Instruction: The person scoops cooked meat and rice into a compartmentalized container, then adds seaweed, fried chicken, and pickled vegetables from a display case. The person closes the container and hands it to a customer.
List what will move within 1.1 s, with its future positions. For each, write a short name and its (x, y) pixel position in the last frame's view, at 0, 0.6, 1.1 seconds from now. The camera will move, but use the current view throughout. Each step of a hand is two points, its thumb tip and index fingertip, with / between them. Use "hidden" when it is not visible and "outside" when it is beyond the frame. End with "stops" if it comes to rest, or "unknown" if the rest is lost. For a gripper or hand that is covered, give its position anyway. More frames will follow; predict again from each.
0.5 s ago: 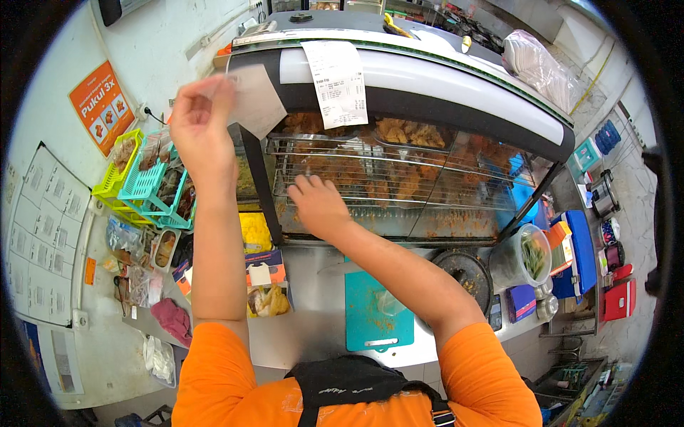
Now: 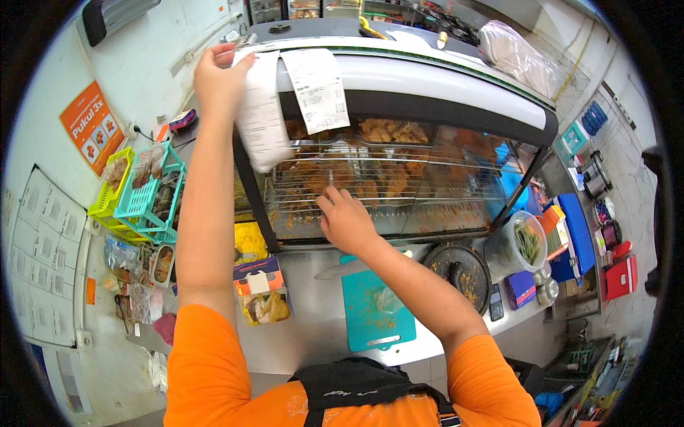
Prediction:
long white paper receipt: (262, 112) (236, 105) (255, 110)
left hand: (248, 56)/(228, 47) (235, 51)/(224, 42) (262, 61)/(247, 38)
right hand: (326, 219)/(322, 203) (387, 351)/(389, 343) (420, 398)/(419, 399)

